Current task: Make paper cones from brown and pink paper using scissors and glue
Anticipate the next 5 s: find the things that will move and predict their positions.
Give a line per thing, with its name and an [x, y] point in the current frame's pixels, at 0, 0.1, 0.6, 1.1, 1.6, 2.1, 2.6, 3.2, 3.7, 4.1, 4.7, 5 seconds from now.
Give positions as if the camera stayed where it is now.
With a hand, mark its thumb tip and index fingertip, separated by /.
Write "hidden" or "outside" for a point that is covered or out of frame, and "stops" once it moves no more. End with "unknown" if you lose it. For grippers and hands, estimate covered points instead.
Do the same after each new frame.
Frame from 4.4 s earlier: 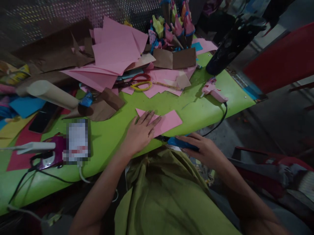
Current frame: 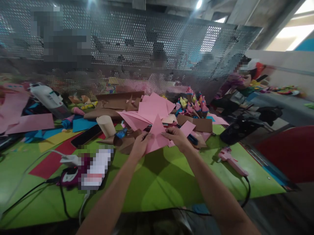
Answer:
pink square folding paper: [157, 136] [157, 136] [162, 133] [157, 136] [163, 164] [165, 180] [161, 174] stops
left hand: [153, 134]/[152, 139] [153, 134]/[152, 139] [161, 144]/[156, 127] [151, 141]/[151, 141] [156, 170]/[146, 149] [147, 191]/[161, 185] [154, 197]/[156, 184] [150, 180]/[152, 174] [148, 180]/[150, 175] [148, 178]/[150, 173] stops
right hand: [160, 133]/[165, 138] [160, 133]/[166, 138] [164, 129]/[171, 133] [167, 137]/[170, 129] [183, 171]/[172, 162] [186, 184]/[173, 178] [179, 180]/[176, 181] [177, 170]/[169, 168] stops

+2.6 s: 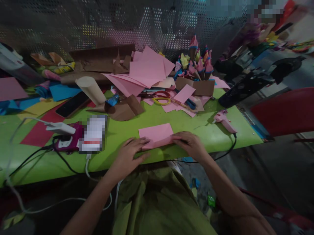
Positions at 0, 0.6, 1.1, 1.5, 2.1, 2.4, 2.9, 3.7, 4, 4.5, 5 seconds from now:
left hand: [150, 154]/[152, 145] [145, 142]/[147, 137] [144, 142]/[146, 138] [143, 140]/[145, 136] [143, 139]/[145, 135] [143, 139]/[144, 135] [143, 138]/[143, 135] [143, 140]/[148, 134] [145, 143]/[151, 135] [152, 155]/[156, 141] [149, 154]/[155, 141]
right hand: [173, 140]/[170, 141] [171, 132]/[164, 131] [170, 132]/[163, 132] [170, 131]/[164, 132] [170, 132]/[164, 132] [169, 132]/[163, 132] [170, 131]/[164, 131] [170, 134]/[159, 130] [170, 134]/[160, 131] [165, 139]/[157, 133] [172, 152]/[165, 141]

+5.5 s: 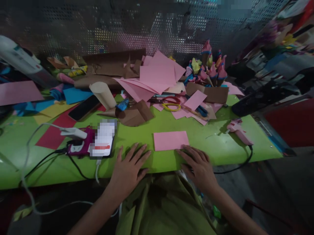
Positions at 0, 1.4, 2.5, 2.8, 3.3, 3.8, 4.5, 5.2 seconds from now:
pink square folding paper: [171, 140] [168, 142] [169, 149] [170, 148] [168, 141] stops
left hand: [147, 166]/[151, 152] [152, 154]/[152, 137] [150, 161]/[162, 156] [151, 159]/[166, 155] [155, 142]/[154, 143] [154, 144]/[154, 137] stops
right hand: [183, 162]/[177, 151] [171, 144]/[165, 135] [187, 150]/[180, 151] [186, 155]/[177, 151] [182, 141]/[180, 138] [181, 143]/[176, 143] [182, 141]/[175, 140] [182, 141]/[175, 138]

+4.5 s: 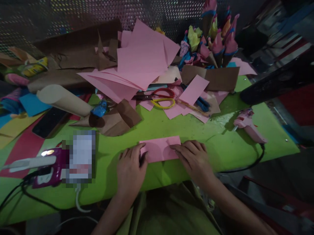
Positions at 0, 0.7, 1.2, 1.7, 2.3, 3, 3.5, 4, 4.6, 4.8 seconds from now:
left hand: [144, 153]/[144, 147] [145, 153]/[144, 147] [145, 153]/[145, 144] [150, 163]/[161, 150] [159, 173]/[162, 155] [145, 178]/[151, 159] [154, 181]/[156, 159] [156, 178]/[159, 157] [158, 158]/[158, 136] [155, 156]/[159, 136]
right hand: [178, 150]/[170, 147] [178, 149]/[170, 143] [177, 148]/[171, 141] [177, 148]/[170, 140] [169, 176]/[161, 161] [177, 172]/[169, 160] [175, 171]/[168, 160] [196, 166]/[190, 157] [188, 160]/[184, 147] [181, 155]/[180, 137]

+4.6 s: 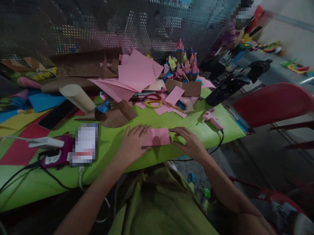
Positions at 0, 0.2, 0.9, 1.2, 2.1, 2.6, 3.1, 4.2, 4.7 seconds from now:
pink square folding paper: [155, 137] [155, 137] [152, 128] [154, 120] [146, 107] [148, 108] [144, 109] [146, 117] [146, 116]
left hand: [150, 144]/[150, 126] [148, 143]/[151, 126] [136, 137]/[148, 134] [134, 127]/[127, 115] [137, 111]/[127, 95] [141, 113]/[137, 111] [133, 112]/[130, 108] [143, 112]/[142, 118] [143, 112]/[143, 117]
right hand: [172, 140]/[169, 132] [167, 138]/[166, 125] [167, 132]/[160, 133] [172, 127]/[163, 125] [155, 104]/[158, 90] [157, 101]/[159, 98] [157, 105]/[157, 101] [158, 99]/[152, 96] [147, 110]/[148, 108]

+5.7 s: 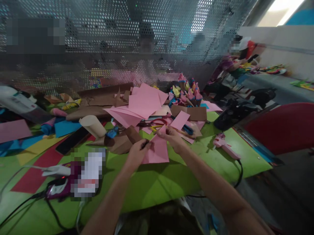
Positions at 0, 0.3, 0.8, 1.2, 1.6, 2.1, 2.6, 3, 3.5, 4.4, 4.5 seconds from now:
pink square folding paper: [156, 148] [160, 144] [162, 138] [164, 134] [160, 141] [154, 134] [156, 135] [156, 137] [156, 140] stops
left hand: [153, 143]/[151, 149] [153, 142]/[149, 149] [146, 139]/[140, 149] [140, 137]/[138, 145] [146, 140]/[147, 142] [142, 138]/[143, 141] [142, 140]/[143, 140] [144, 140]/[144, 141] [145, 140]/[148, 141] stops
right hand: [155, 133]/[159, 137] [159, 129]/[161, 132] [167, 123]/[167, 126] [170, 120]/[172, 122] [162, 127]/[163, 129] [163, 126]/[165, 123] [158, 132]/[158, 132] [155, 136]/[155, 135] [153, 138]/[154, 139] [152, 139]/[152, 139] [151, 140]/[152, 139]

